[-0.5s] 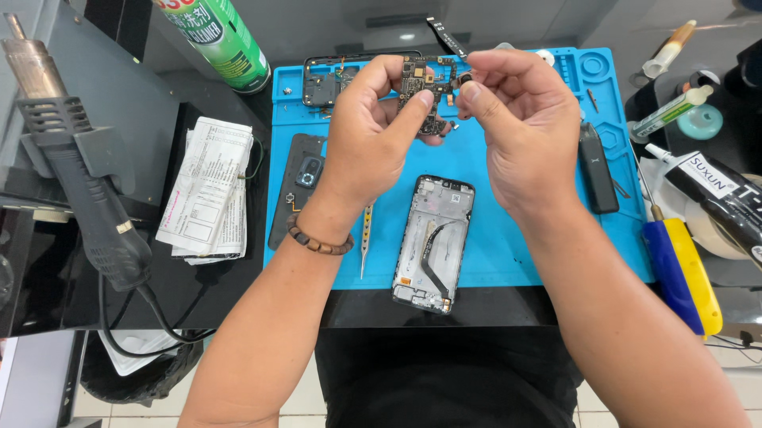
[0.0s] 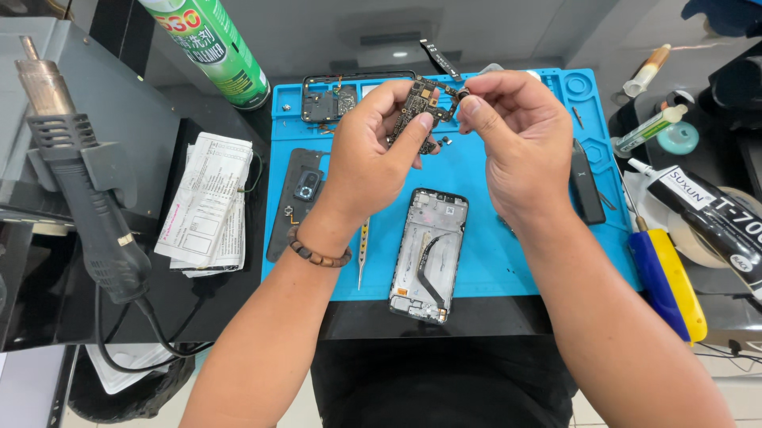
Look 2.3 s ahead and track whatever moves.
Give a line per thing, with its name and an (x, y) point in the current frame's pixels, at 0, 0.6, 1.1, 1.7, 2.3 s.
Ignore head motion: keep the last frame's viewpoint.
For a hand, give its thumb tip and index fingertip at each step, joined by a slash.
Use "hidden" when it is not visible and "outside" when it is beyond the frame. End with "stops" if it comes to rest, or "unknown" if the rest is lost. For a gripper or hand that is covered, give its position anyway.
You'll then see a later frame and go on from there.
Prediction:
right hand: (466, 100)/(471, 87) (458, 106)/(459, 94) (452, 115)/(450, 104) (447, 116)/(445, 107) (447, 114)/(460, 100)

